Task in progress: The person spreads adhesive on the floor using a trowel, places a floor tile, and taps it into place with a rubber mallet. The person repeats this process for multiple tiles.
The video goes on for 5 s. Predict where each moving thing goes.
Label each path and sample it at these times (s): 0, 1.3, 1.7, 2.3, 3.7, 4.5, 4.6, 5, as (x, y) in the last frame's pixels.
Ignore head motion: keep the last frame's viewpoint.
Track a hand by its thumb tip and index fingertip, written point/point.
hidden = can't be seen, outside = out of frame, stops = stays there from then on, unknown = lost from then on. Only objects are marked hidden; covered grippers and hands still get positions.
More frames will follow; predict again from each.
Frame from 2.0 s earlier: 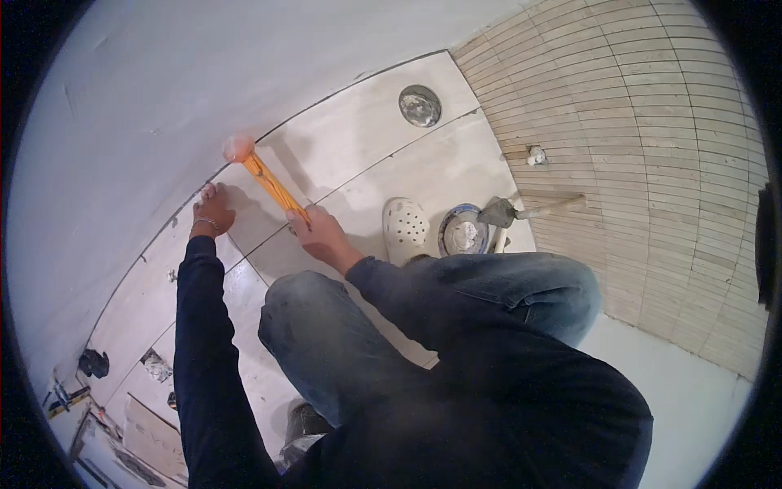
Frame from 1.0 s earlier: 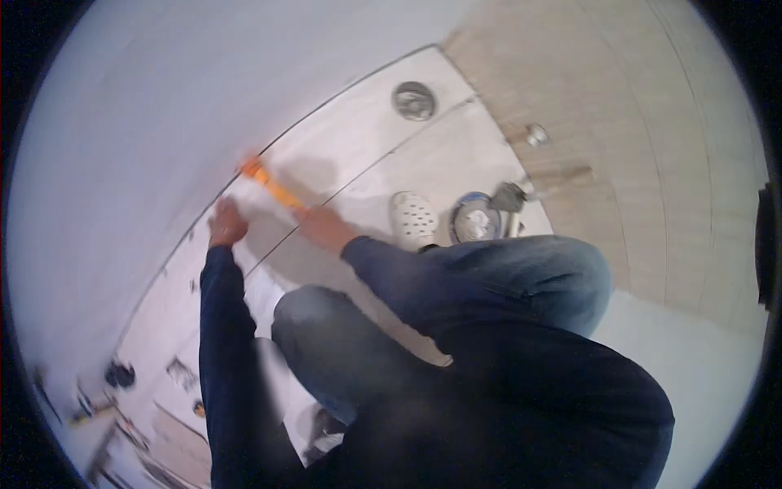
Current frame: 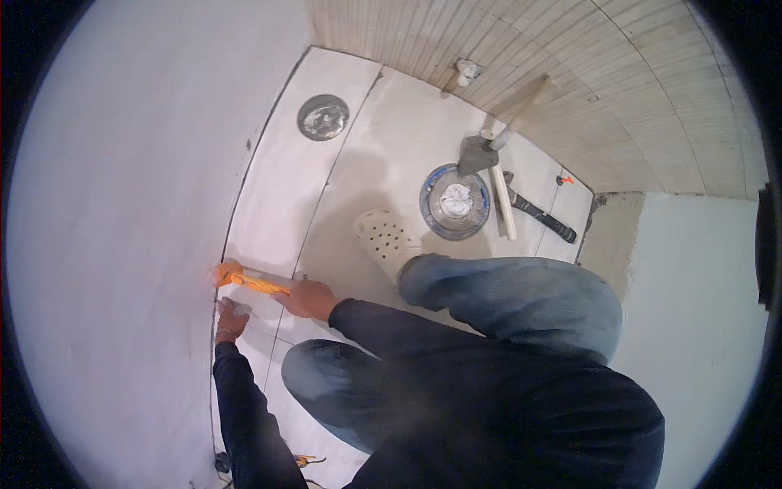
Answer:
orange rubber mallet: (249, 281) (253, 280) (250, 271) (247, 279) (234, 322) (255, 313) (262, 259) (262, 255)
left hand: (249, 315)/(224, 298) (234, 303)/(227, 319) (235, 297)/(225, 314) (237, 303)/(228, 319) (234, 306)/(220, 317) (236, 298)/(231, 314) stops
right hand: (275, 296)/(291, 293) (285, 295)/(305, 294) (283, 296)/(302, 293) (283, 297)/(303, 281) (278, 321)/(286, 301) (285, 306)/(299, 286) (292, 281)/(310, 268) (295, 277)/(314, 272)

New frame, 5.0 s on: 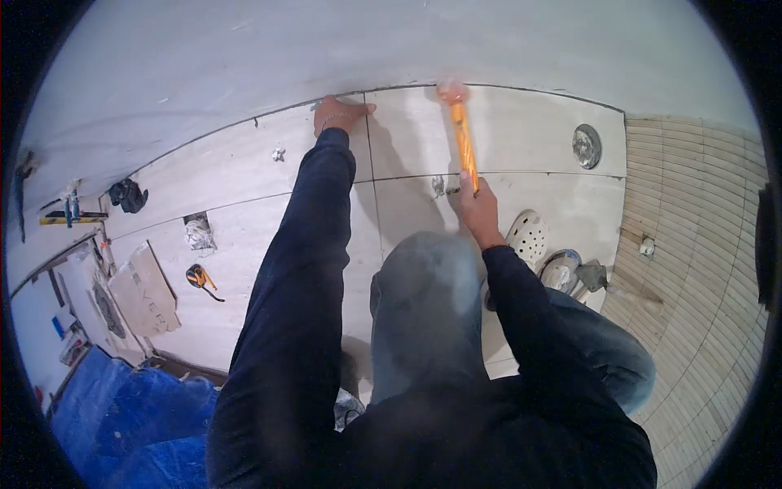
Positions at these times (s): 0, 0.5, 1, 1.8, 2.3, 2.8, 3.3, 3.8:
orange rubber mallet: (461, 130) (433, 128) (433, 144) (417, 162) (440, 146) (450, 129) (447, 131) (521, 128)
left hand: (373, 106)/(335, 107) (368, 108)/(329, 103) (368, 114)/(331, 107) (350, 110)/(317, 107) (360, 112)/(325, 106) (367, 108)/(328, 108) stops
right hand: (462, 176)/(466, 190) (442, 182)/(439, 196) (449, 199)/(448, 216) (432, 221)/(439, 229) (451, 198)/(450, 207) (459, 179)/(454, 194) (453, 176)/(448, 197) (506, 169)/(492, 190)

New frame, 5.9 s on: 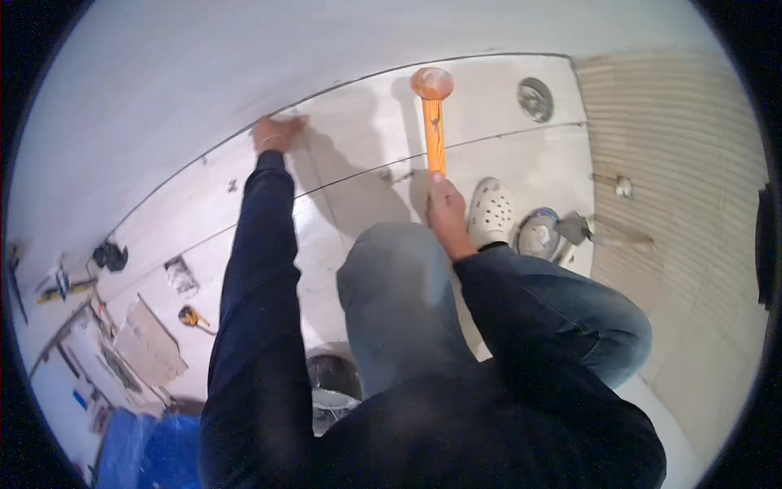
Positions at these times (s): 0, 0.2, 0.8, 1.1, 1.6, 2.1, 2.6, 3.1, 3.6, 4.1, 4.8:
orange rubber mallet: (433, 117) (439, 123) (474, 127) (478, 112) (519, 100) (583, 114) (595, 154) (594, 167) (594, 141) (569, 111) (561, 129)
left hand: (305, 117)/(272, 120) (302, 118)/(266, 123) (317, 171)/(296, 159) (308, 265)/(301, 257) (266, 136)/(287, 116) (473, 63)/(469, 32) (493, 77)/(493, 47) (495, 99)/(496, 64) (490, 123)/(497, 71) stops
right hand: (436, 178)/(427, 194) (451, 167)/(437, 195) (475, 160)/(461, 187) (473, 134)/(458, 160) (491, 126)/(480, 139) (566, 132)/(544, 147) (578, 177)/(561, 198) (585, 200)/(569, 214) (587, 182)/(570, 195) (560, 141)/(545, 156) (559, 159)/(542, 177)

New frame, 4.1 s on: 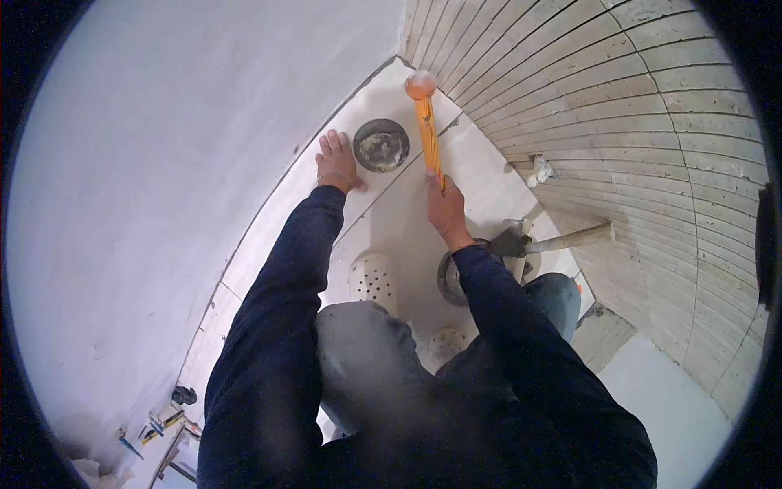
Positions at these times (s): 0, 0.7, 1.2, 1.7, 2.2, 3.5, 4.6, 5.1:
orange rubber mallet: (426, 123) (433, 148) (435, 150) (437, 135) (447, 136) (451, 129) (444, 150) (436, 122)
left hand: (363, 189)/(340, 134) (364, 190)/(340, 133) (388, 191)/(342, 134) stops
right hand: (429, 171)/(431, 190) (442, 188)/(443, 211) (441, 196)/(443, 211) (442, 175)/(442, 197) (450, 176)/(446, 193) (451, 168)/(450, 189) (453, 192)/(450, 218) (444, 162)/(441, 185)

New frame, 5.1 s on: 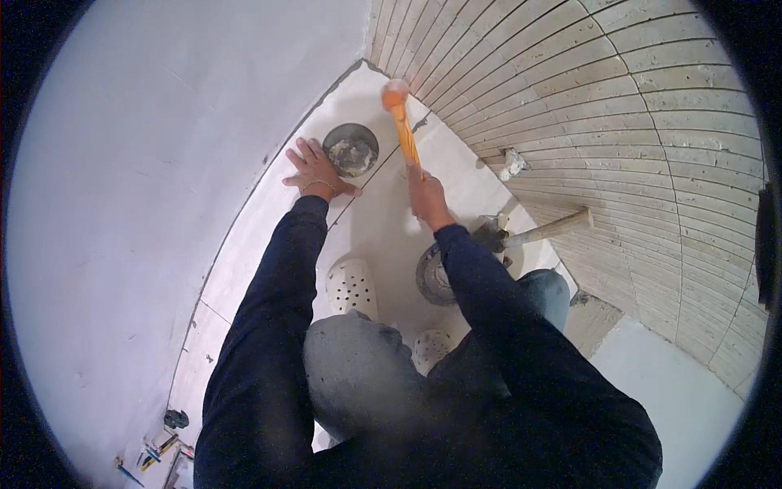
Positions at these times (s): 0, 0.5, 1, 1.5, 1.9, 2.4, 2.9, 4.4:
orange rubber mallet: (402, 123) (384, 91) (388, 87) (411, 116) (432, 131) (422, 125) (419, 107) (420, 129)
right hand: (412, 162)/(411, 186) (390, 130)/(394, 151) (395, 132)/(398, 154) (414, 162)/(412, 183) (435, 171)/(432, 188) (443, 149)/(445, 181) (423, 155)/(422, 171) (430, 167)/(422, 197)

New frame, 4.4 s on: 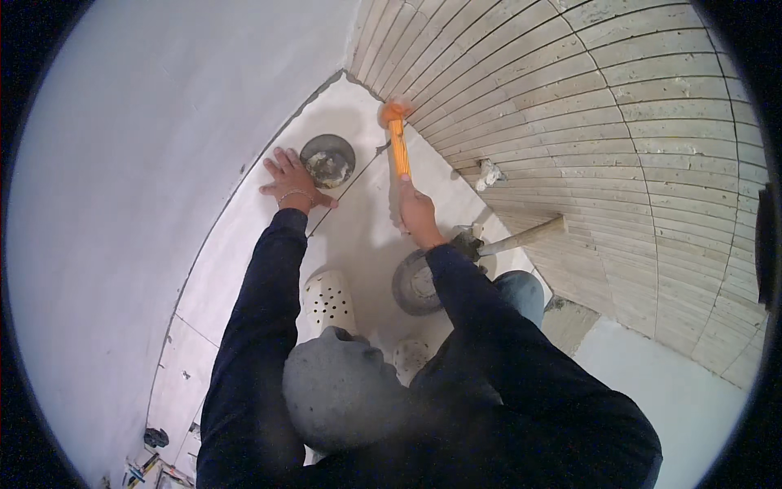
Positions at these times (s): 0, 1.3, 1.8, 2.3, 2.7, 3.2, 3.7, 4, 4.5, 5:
orange rubber mallet: (397, 138) (382, 124) (396, 136) (399, 136) (375, 115) (356, 104) (378, 133) (390, 144) (395, 143) (402, 130)
right hand: (406, 177)/(398, 206) (391, 159)/(384, 188) (408, 169)/(402, 198) (405, 177)/(399, 206) (392, 151)/(386, 184) (371, 134)/(373, 168) (387, 172)/(382, 200) (397, 182)/(392, 207) (402, 180)/(398, 207) (405, 173)/(401, 199)

